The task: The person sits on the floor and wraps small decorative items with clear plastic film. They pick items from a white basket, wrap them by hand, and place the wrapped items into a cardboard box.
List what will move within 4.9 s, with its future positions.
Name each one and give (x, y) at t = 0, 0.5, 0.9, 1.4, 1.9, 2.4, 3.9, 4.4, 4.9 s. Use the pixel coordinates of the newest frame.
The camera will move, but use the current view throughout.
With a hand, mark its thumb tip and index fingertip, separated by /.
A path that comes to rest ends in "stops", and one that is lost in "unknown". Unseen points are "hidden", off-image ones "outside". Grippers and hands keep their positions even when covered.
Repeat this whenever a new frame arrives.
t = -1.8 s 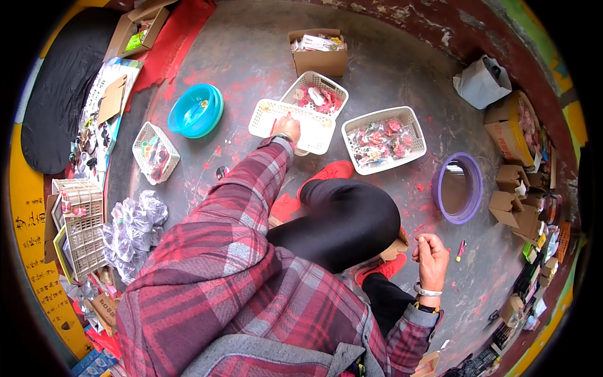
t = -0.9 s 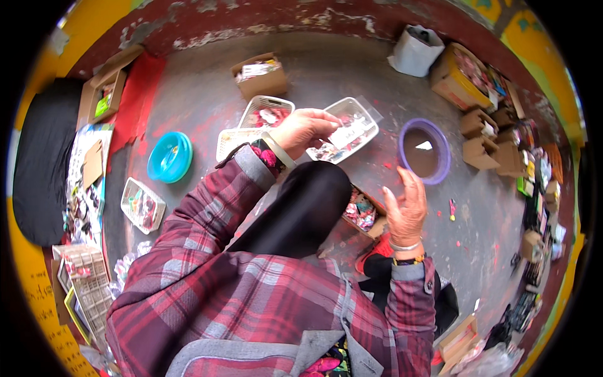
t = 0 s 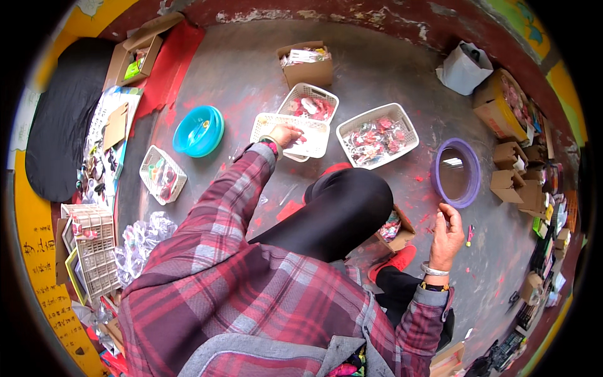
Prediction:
clear plastic bag with red strip: (298, 138) (292, 134) (316, 119) (316, 116) (288, 134) (370, 146) (449, 242) (436, 240) (434, 243)
left hand: (298, 133)/(302, 132) (289, 127)/(292, 126) (319, 105)/(326, 108) (312, 111)/(318, 113) (287, 130)/(285, 119) (377, 136)/(389, 116) (443, 237)/(443, 242) (432, 232)/(434, 230) (439, 233)/(435, 237)
right hand: (440, 215)/(441, 206) (428, 210)/(426, 205) (426, 216)/(425, 212) (428, 222)/(428, 217) (416, 215)/(415, 211) (419, 215)/(436, 198) (461, 246)/(467, 232) (448, 241)/(447, 238) (442, 245)/(441, 242)

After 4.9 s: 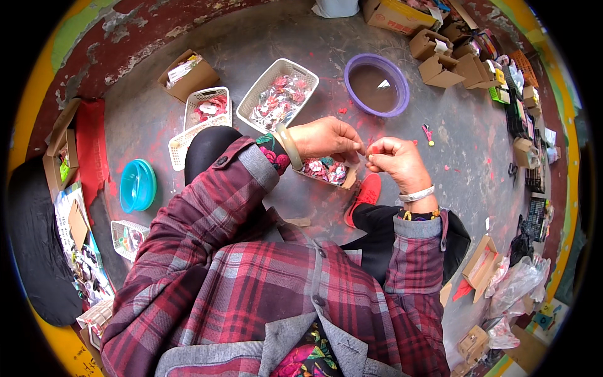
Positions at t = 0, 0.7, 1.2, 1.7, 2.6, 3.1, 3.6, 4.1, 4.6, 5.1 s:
clear plastic bag with red strip: (362, 158) (360, 158) (354, 139) (353, 118) (338, 104) (335, 100) (345, 100) (355, 126) (358, 138) (360, 148)
small pink and white ornament with cord: hidden hidden hidden hidden hidden (325, 154) (371, 137) (371, 127) (365, 134) (365, 146)
left hand: (358, 146)/(361, 152) (364, 147)/(362, 149) (352, 135)/(349, 135) (337, 109)/(336, 106) (328, 107)/(329, 104) (328, 100)/(325, 98) (333, 103)/(333, 100) (349, 125)/(344, 123) (355, 133)/(351, 130) (357, 139)/(360, 136)
right hand: (372, 156)/(370, 153) (363, 148)/(370, 140) (353, 137)/(364, 126) (369, 118)/(373, 112) (315, 160)/(319, 157) (332, 150)/(329, 149) (387, 135)/(380, 128) (383, 135)/(379, 124) (376, 140)/(376, 134) (372, 146)/(372, 137)

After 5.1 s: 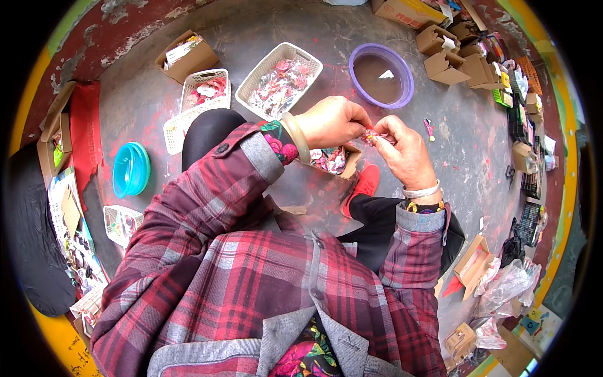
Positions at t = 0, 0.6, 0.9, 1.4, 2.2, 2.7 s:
left hand: (363, 130)/(367, 127) (368, 126)/(371, 130) (371, 130)/(371, 129) (370, 146)/(373, 139) (364, 154)/(368, 141) (364, 156)/(371, 142)
right hand: (379, 138)/(379, 129) (371, 140)/(370, 137) (375, 138)/(371, 136) (376, 137)/(380, 134) (369, 140)/(373, 150) (362, 144)/(368, 149)

